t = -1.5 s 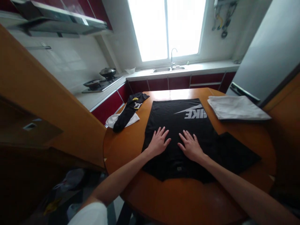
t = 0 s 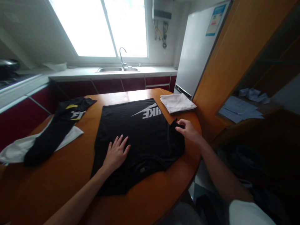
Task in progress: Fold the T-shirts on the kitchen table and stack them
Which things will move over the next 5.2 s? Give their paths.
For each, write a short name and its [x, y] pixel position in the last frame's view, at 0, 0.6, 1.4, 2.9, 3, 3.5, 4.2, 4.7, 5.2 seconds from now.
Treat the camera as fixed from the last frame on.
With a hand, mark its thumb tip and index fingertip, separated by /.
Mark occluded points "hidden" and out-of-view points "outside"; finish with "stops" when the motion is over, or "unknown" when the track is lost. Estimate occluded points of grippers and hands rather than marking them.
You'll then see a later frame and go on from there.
left hand: [129, 146]/[128, 137] [129, 146]/[128, 138] [129, 146]/[128, 138] [122, 145]/[122, 137] [122, 145]/[122, 137] [116, 144]/[118, 136] [114, 144]/[116, 138] [115, 166]/[117, 163] [88, 204]/[107, 188]
right hand: [176, 128]/[177, 127] [168, 133]/[163, 128] [160, 133]/[159, 125] [168, 128]/[163, 122] [164, 132]/[159, 126] [164, 131]/[162, 125] [159, 136]/[162, 127] [161, 135]/[159, 128] [180, 160]/[175, 156]

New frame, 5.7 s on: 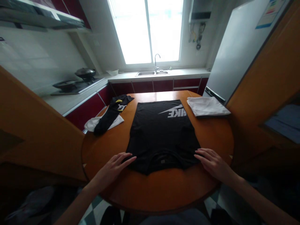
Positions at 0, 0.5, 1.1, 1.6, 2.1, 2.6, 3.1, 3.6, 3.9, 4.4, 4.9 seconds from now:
black Nike T-shirt: [161, 129] [161, 130] [161, 138] [161, 137] [160, 130] [160, 129] stops
left hand: [120, 165]/[135, 158] [124, 166]/[131, 163] [121, 173]/[126, 176] [122, 152]/[124, 151] [131, 131]/[132, 130] [133, 130]/[133, 130] [143, 136]/[145, 130] [146, 140]/[147, 132] [156, 137]/[156, 129] stops
right hand: [204, 160]/[193, 156] [203, 159]/[194, 155] [204, 163]/[201, 165] [198, 140]/[197, 140] [184, 122]/[184, 123] [182, 122]/[182, 123] [186, 131]/[180, 125] [182, 134]/[184, 126] [171, 130]/[173, 123] [171, 128]/[173, 122] [197, 129]/[194, 130]

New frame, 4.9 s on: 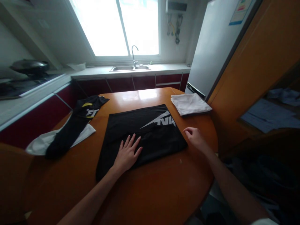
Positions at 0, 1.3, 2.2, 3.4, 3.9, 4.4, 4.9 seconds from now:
black Nike T-shirt: [140, 136] [140, 136] [140, 136] [140, 136] [142, 139] [142, 139] [140, 169]
left hand: [141, 148]/[140, 137] [174, 139]/[179, 129] [127, 149]/[126, 139] [108, 167]/[113, 156] [93, 184]/[110, 172] [97, 179]/[105, 172] [63, 219]/[76, 205]
right hand: [184, 131]/[181, 133] [177, 151]/[177, 138] [159, 136]/[159, 128] [177, 141]/[173, 135] [186, 149]/[177, 147] [185, 147]/[180, 147] [200, 157]/[197, 157]

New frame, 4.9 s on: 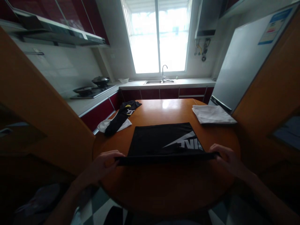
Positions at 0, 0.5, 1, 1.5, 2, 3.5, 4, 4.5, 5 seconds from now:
black Nike T-shirt: [166, 144] [166, 151] stops
left hand: [120, 161]/[125, 158] [132, 140]/[133, 139] [135, 137]/[136, 136] [163, 144]/[164, 136] [164, 144]/[164, 136] [166, 145]/[164, 137] [159, 142]/[155, 135] [133, 146]/[131, 142] [130, 146]/[132, 143]
right hand: [215, 155]/[211, 154] [195, 134]/[193, 133] [189, 131]/[189, 131] [167, 140]/[166, 132] [181, 137]/[182, 130] [168, 141]/[168, 134] [168, 141]/[168, 134] [168, 141]/[168, 134] [162, 140]/[159, 135]

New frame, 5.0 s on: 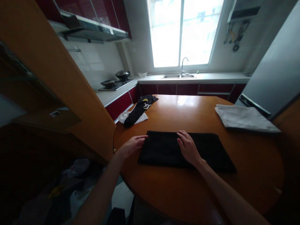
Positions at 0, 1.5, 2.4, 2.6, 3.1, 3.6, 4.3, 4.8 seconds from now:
black Nike T-shirt: [185, 151] [197, 146] [204, 149] stops
left hand: [146, 139]/[148, 136] [178, 133]/[183, 131] [198, 147]/[201, 139] [198, 148]/[201, 139] [198, 148]/[201, 140] [187, 163]/[203, 158] [188, 160]/[204, 155] [197, 148]/[199, 139]
right hand: [179, 138]/[176, 133] [198, 133]/[196, 129] [221, 142]/[216, 139] [217, 138]/[216, 132] [205, 136]/[207, 129] [205, 136]/[207, 129] unknown

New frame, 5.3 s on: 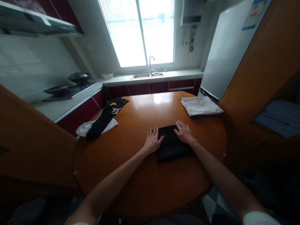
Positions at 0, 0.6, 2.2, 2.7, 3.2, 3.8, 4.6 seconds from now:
black Nike T-shirt: [174, 142] [174, 142] [184, 136] hidden hidden [202, 103] [200, 102]
left hand: [164, 136]/[159, 127] [171, 149]/[171, 137] [162, 135]/[164, 130] [162, 135]/[163, 130] [161, 135]/[161, 130] [161, 135]/[161, 130] [162, 136]/[163, 131]

